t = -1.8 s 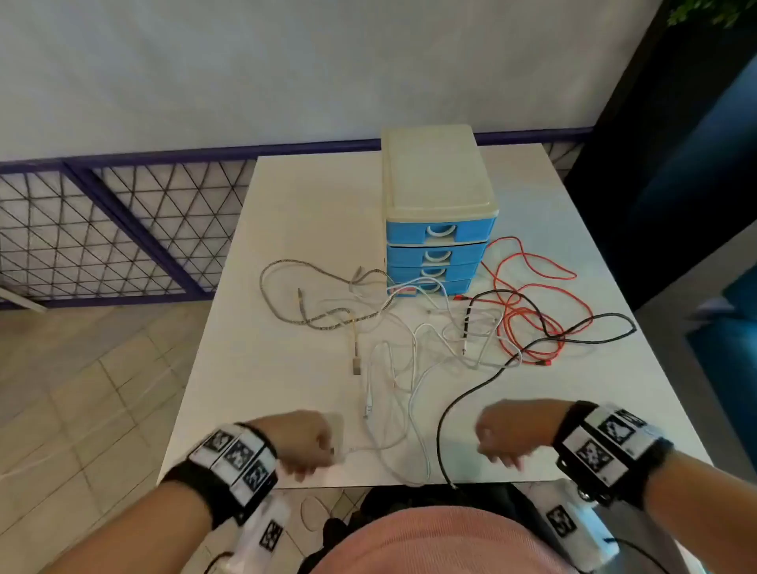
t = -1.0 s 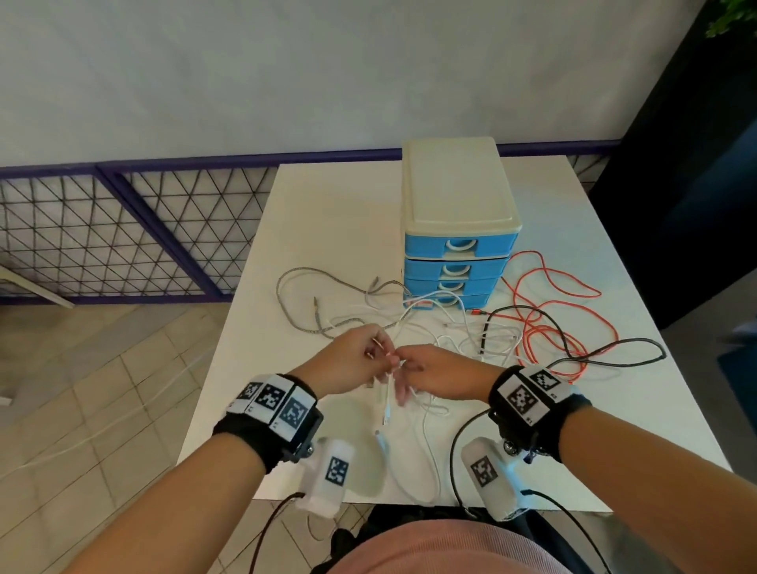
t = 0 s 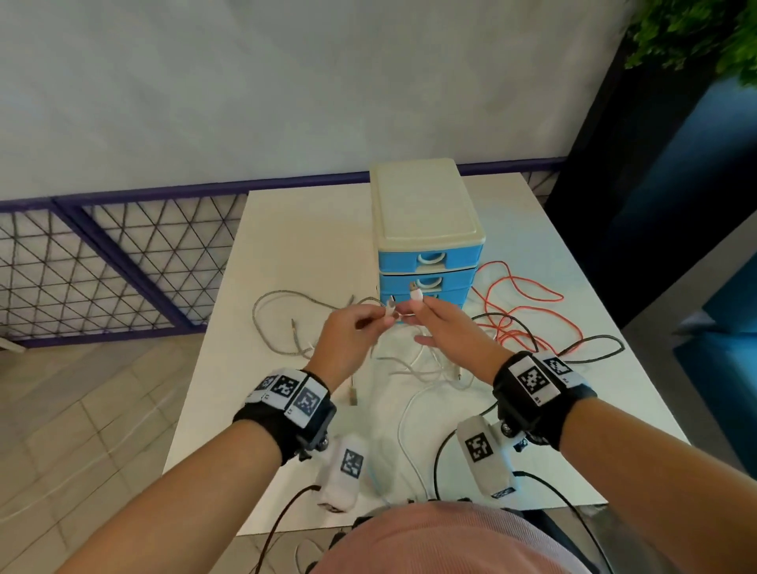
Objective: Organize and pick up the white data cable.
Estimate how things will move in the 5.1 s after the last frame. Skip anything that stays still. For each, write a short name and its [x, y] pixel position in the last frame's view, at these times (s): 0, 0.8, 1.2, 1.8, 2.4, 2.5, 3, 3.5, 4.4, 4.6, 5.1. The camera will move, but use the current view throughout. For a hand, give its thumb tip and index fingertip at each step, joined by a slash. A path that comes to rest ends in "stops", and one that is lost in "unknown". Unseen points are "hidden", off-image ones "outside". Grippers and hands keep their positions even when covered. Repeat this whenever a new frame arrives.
white data cable: [408, 361] [397, 343] [396, 347] [364, 312] [387, 319] [384, 317] [377, 301] [418, 357] [381, 297] [376, 292] [367, 279]
left hand: [391, 318]/[396, 317] [389, 263]/[407, 280] [357, 261]/[376, 275] [289, 247]/[309, 256] [208, 227]/[228, 229] [181, 218]/[206, 220] [165, 169]/[200, 179] [432, 307]/[428, 332] [381, 202]/[395, 235] [346, 176]/[363, 207] [309, 174]/[329, 199]
right hand: [411, 299]/[394, 306] [390, 278]/[387, 243] [381, 298]/[379, 256] [391, 326]/[400, 323] [451, 340]/[449, 338] [469, 346]/[463, 341] [469, 340]/[467, 342] [443, 317]/[436, 311] [432, 305]/[429, 301] [451, 319]/[443, 305] [467, 324]/[458, 321]

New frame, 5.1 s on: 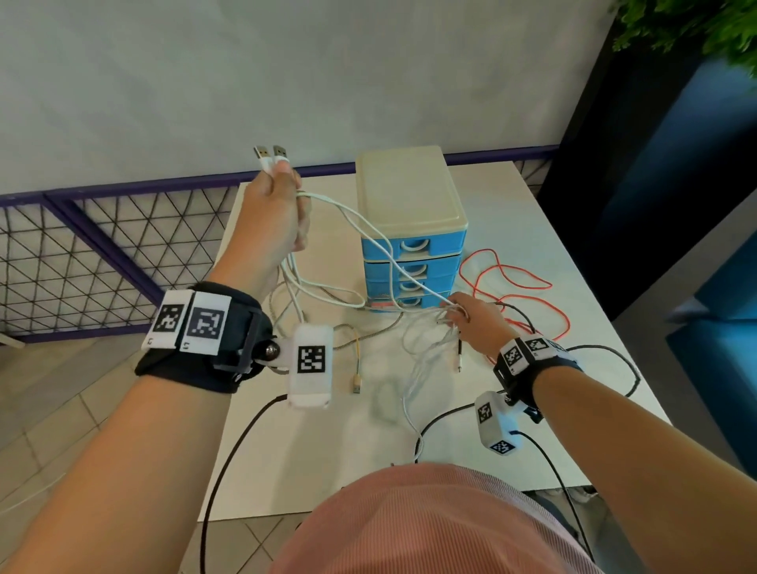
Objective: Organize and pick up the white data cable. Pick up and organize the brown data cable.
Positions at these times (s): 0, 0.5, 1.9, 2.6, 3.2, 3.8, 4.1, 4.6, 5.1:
white data cable: [349, 266] [340, 258] [397, 308] [382, 317] [379, 335] [375, 334] [363, 308] [355, 302] [392, 342]
left hand: [280, 159]/[301, 183] [257, 140]/[280, 169] [368, 218]/[378, 246] [376, 305]/[353, 311] [329, 323]/[308, 328] [354, 233]/[351, 250] [280, 231]/[284, 249] [287, 258]/[293, 273] [362, 221]/[377, 213]
right hand: [453, 311]/[443, 309] [450, 315]/[462, 324] [409, 275]/[425, 290] [469, 148]/[458, 165] [493, 122]/[479, 148] [398, 257]/[421, 279] [460, 287]/[450, 295] [527, 229]/[516, 228] [425, 194]/[405, 222]

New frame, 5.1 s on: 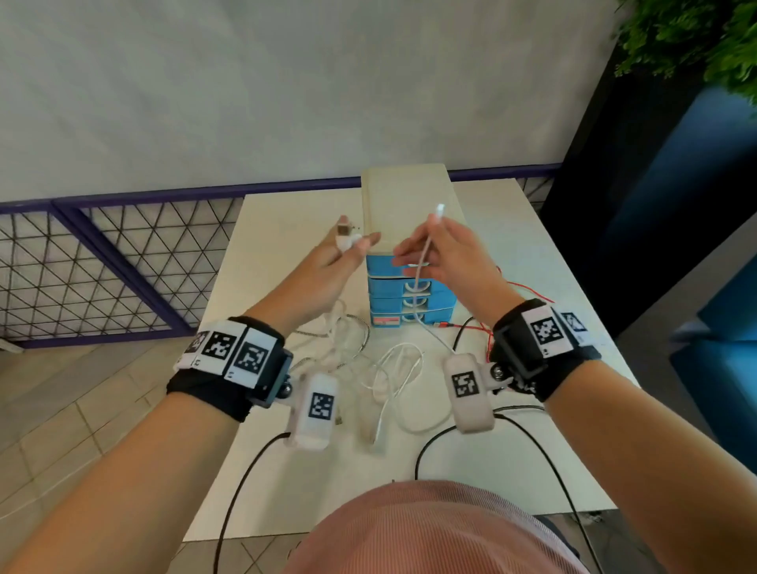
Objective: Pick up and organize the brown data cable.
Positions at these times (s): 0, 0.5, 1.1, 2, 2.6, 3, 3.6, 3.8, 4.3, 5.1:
white data cable: [396, 361] [405, 357] [416, 368] [415, 350] [398, 334] [397, 352] [396, 360] [379, 361] [385, 360] [368, 346]
brown data cable: [331, 346] [331, 346] [331, 346] [320, 318] [338, 282] [355, 326] [355, 340] [341, 320] [358, 324] [371, 336]
left hand: [368, 239]/[383, 231] [405, 231]/[392, 201] [363, 286]/[371, 289] [353, 271]/[349, 267] [389, 217]/[377, 220] [425, 294]/[421, 300] [402, 315]/[396, 327] [388, 288]/[370, 323] [379, 290]/[392, 325] [367, 364]/[359, 377]
right hand: [431, 214]/[411, 241] [396, 240]/[389, 264] [416, 255]/[414, 277] [411, 236]/[392, 255] [392, 218]/[376, 239] [401, 200]/[391, 219] [426, 198]/[411, 216] [439, 184]/[422, 201] [480, 180]/[464, 191] [495, 171]/[478, 181]

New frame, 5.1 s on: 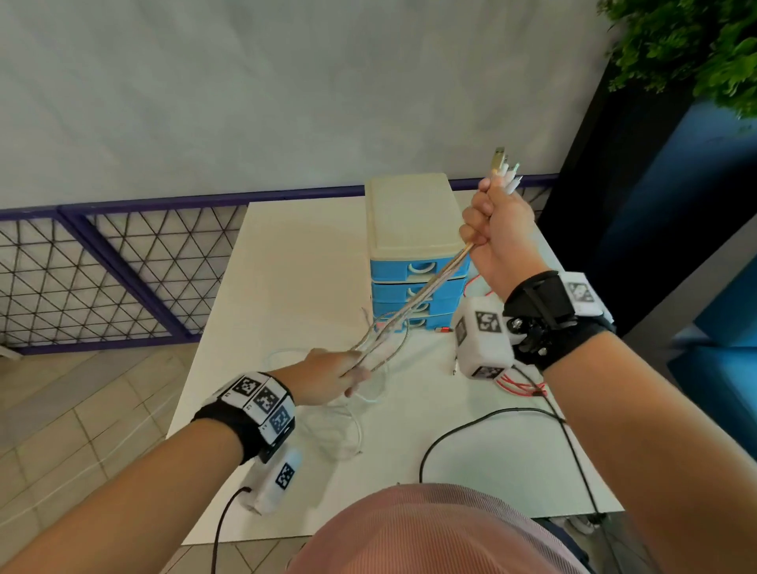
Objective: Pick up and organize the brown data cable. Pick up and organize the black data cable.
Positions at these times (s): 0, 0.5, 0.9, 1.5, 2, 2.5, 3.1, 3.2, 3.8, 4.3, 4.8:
white data cable: [373, 349] [355, 305] [383, 321] [369, 334] [381, 318] [351, 323] [349, 319] [348, 321] [338, 324] [342, 319] [309, 309]
brown data cable: [384, 331] [355, 303] [333, 305] [314, 279] [319, 271] [302, 268] [307, 273] [308, 274] [306, 278] [299, 276] [306, 280]
black data cable: [503, 409] [503, 409] [503, 409] [503, 409] [503, 409] [503, 409] [444, 353] [443, 352] [432, 369] [407, 324] [437, 374]
left hand: [371, 367]/[363, 380] [273, 280]/[281, 270] [297, 284]/[324, 267] [398, 248]/[415, 262] [395, 229]/[407, 250] [385, 248]/[393, 271] [397, 262]/[417, 269] [395, 259]/[416, 271] [378, 254]/[393, 274] [300, 205]/[319, 219] [405, 303]/[413, 314]
right hand: [495, 180]/[480, 190] [464, 196]/[457, 210] [426, 223]/[417, 243] [385, 277]/[374, 270] [465, 344]/[466, 346] [462, 368]/[447, 359] [407, 275]/[411, 284] [404, 275]/[409, 284] [388, 286]/[397, 296] [423, 344]/[430, 356] [425, 290]/[424, 297]

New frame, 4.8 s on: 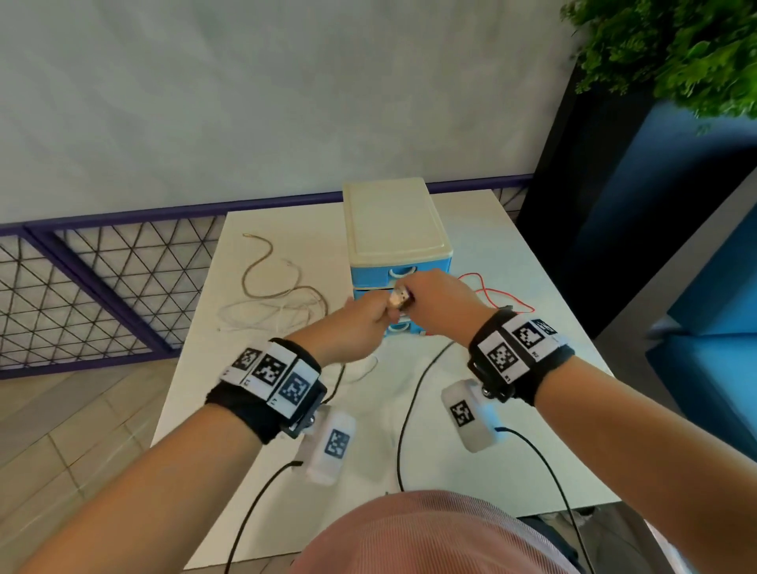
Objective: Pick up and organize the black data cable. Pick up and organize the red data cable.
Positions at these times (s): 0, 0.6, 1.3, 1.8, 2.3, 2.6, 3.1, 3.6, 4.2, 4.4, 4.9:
white data cable: [290, 320] [316, 351] [319, 345] [303, 321] [319, 329] [334, 316] [342, 330] [344, 328] [336, 325] [343, 330] [338, 319]
brown data cable: [284, 291] [260, 287] [259, 286] [282, 298] [264, 278] [269, 283] [280, 288] [282, 288] [275, 277] [274, 277] [282, 282]
black data cable: [420, 379] [418, 293] [363, 320] [354, 308] [340, 299] [347, 302] [370, 350] [372, 358] [336, 318] [337, 330] [370, 330]
red data cable: [491, 298] [491, 298] [491, 298] [491, 298] [491, 298] [491, 298] [491, 298] [491, 298] [491, 298] [455, 273] [435, 309]
left hand: [387, 309]/[395, 319] [322, 268]/[321, 274] [342, 231]/[349, 244] [302, 196]/[313, 210] [337, 233]/[344, 243] [345, 214]/[362, 223] [347, 254]/[374, 258] [349, 237]/[365, 246] [362, 251]/[374, 262] [386, 255]/[392, 260] [370, 218]/[380, 220]
right hand: [406, 294]/[406, 301] [442, 306]/[441, 326] [374, 334]/[380, 355] [440, 399]/[441, 406] [399, 249]/[390, 250] [364, 228]/[364, 257] [346, 259]/[349, 285] [442, 287]/[440, 300] [448, 351]/[432, 334] [438, 348]/[434, 348] [388, 232]/[381, 247]

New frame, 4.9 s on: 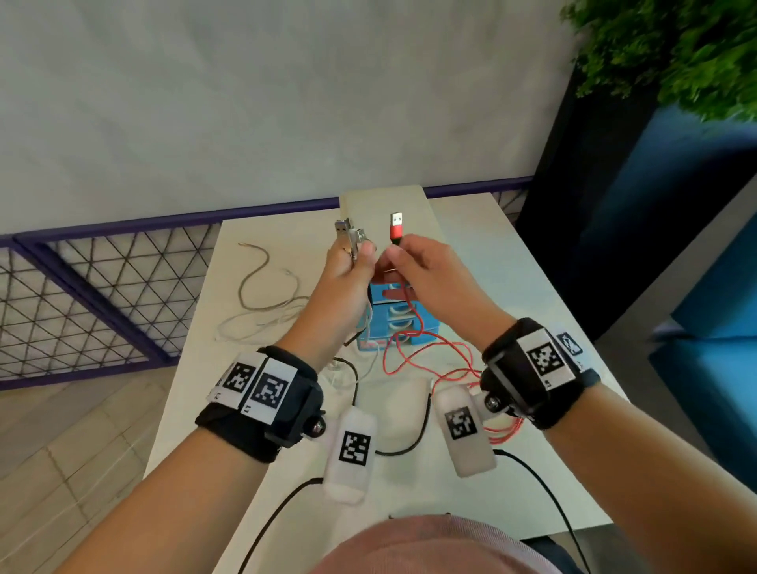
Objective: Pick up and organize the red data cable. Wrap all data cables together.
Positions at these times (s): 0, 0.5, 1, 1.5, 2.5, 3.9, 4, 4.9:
white data cable: [337, 343] [354, 335] [337, 350] [343, 366] [342, 384] [354, 387] [356, 378] [419, 339]
brown data cable: [278, 305] [267, 300] [272, 304] [257, 307] [289, 339] [289, 348] [292, 346] [388, 328]
black data cable: [373, 408] [361, 419] [358, 422] [358, 433] [361, 444] [357, 448] [353, 446] [351, 440]
red data cable: [444, 361] [422, 382] [408, 397] [405, 401] [408, 417] [411, 425] [414, 421] [399, 413]
left hand: [369, 237]/[379, 237] [362, 240]/[388, 249] [364, 249]/[354, 214] [379, 234]/[390, 256] [385, 304]/[363, 354] [407, 308]/[394, 349] [394, 311]/[377, 352] [396, 313]/[377, 334]
right hand: [388, 250]/[380, 266] [356, 259]/[346, 285] [359, 272]/[356, 293] [337, 296]/[336, 317] [401, 198]/[399, 220] [435, 203]/[426, 230] [458, 198]/[447, 225] [386, 272]/[358, 278]

